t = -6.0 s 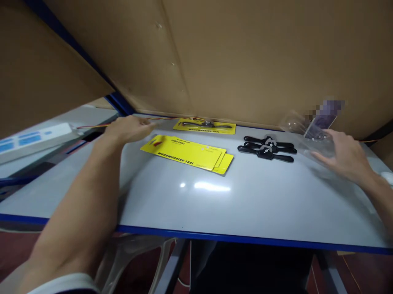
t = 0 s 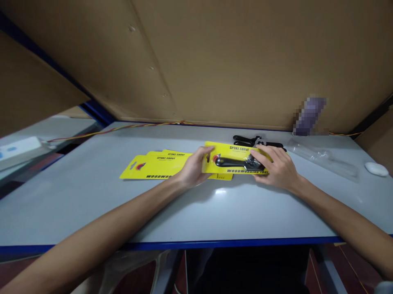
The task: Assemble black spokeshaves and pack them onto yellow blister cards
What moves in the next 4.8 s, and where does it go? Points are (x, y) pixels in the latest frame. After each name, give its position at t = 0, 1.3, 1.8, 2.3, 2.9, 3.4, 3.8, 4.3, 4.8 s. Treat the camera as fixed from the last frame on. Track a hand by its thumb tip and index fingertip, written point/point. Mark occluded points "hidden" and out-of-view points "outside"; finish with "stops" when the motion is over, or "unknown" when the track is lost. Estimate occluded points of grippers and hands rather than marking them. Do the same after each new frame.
yellow backing card: (243, 159) (233, 149) (167, 144) (178, 155) (182, 161) (183, 157) (199, 165) (212, 165) (195, 157)
stack of yellow cards: (175, 167) (175, 167) (175, 167) (175, 167) (184, 171) (182, 163) (197, 165) (211, 165) (192, 156)
black spokeshave: (252, 164) (250, 153) (259, 166) stops
clear plastic blister: (249, 162) (248, 151) (254, 146) (319, 149) (321, 157) stops
right hand: (255, 169)/(249, 151) (253, 163)/(248, 145) (260, 161)/(255, 142) (324, 159)/(325, 142) (272, 168)/(268, 163) (258, 161)/(266, 163) (232, 191)/(230, 188) (233, 182)/(226, 181) (249, 173)/(245, 152)

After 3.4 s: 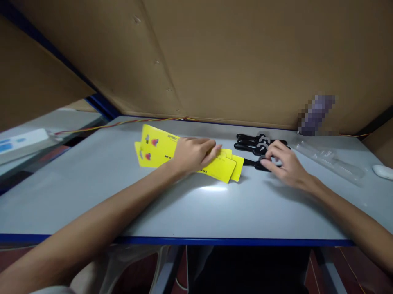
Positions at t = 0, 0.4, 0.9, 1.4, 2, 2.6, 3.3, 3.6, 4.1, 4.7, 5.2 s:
yellow backing card: (187, 154) (203, 162) (216, 162) (199, 154) (178, 144) stops
stack of yellow cards: (187, 160) (203, 162) (216, 162) (199, 154) (178, 145) stops
black spokeshave: (264, 165) (264, 166) (264, 166) (264, 166) (253, 172) (254, 179) (258, 172) stops
left hand: (220, 148)/(209, 157) (236, 188)/(242, 176) (185, 120)/(195, 130) unknown
right hand: (263, 160)/(271, 163) (235, 189)/(233, 187) (237, 181)/(229, 180) (253, 173)/(249, 151) (260, 171)/(261, 173) (260, 178)/(262, 185) (260, 169)/(262, 170) (257, 173)/(266, 168) (260, 173)/(267, 170) (262, 172)/(269, 172) (263, 172)/(270, 172)

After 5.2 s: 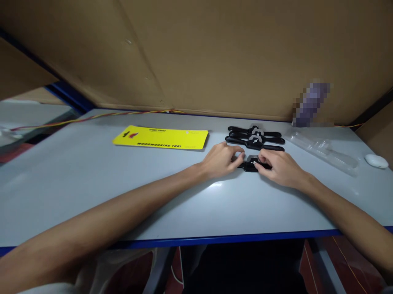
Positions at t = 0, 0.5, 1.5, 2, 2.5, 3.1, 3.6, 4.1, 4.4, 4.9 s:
left hand: (243, 155)/(241, 159) (249, 161)/(248, 161) (249, 163)/(248, 162) (249, 158)/(248, 158) (237, 151)/(245, 148) (246, 157)/(247, 146) (248, 159)/(248, 146) (247, 160)/(247, 147) stops
right hand: (256, 165)/(263, 165) (254, 165)/(265, 163) (255, 166)/(264, 161) (262, 153)/(261, 155) (265, 150)/(263, 149) (254, 142)/(257, 145) (257, 143)/(258, 144) (259, 142)/(256, 142) (265, 140)/(257, 140) (258, 142)/(256, 139)

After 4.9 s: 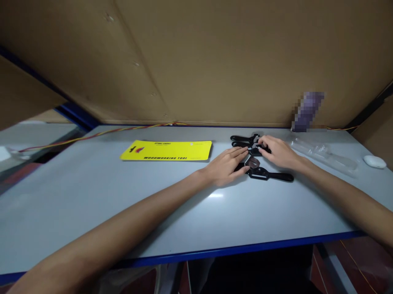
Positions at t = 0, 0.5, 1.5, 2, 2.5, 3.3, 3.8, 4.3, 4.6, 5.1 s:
right hand: (260, 149)/(258, 146) (258, 147)/(258, 144) (261, 146)/(254, 148) (258, 150)/(253, 142) (261, 150)/(255, 154) (257, 152)/(255, 148) (265, 149)/(258, 144) (260, 144)/(260, 144) (259, 145)/(258, 144) (262, 148)/(259, 147)

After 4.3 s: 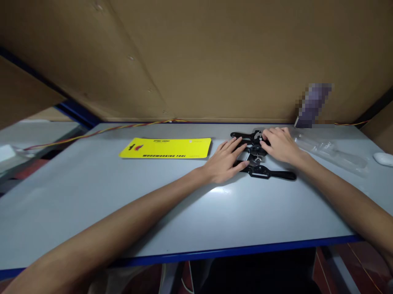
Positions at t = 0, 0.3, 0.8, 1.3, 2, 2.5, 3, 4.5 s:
right hand: (262, 141)/(262, 141) (260, 142)/(260, 141) (264, 145)/(261, 144) (262, 142)/(261, 136) (256, 139)/(262, 133) (254, 137)/(259, 136) (257, 137)/(258, 136) (259, 139)/(256, 136)

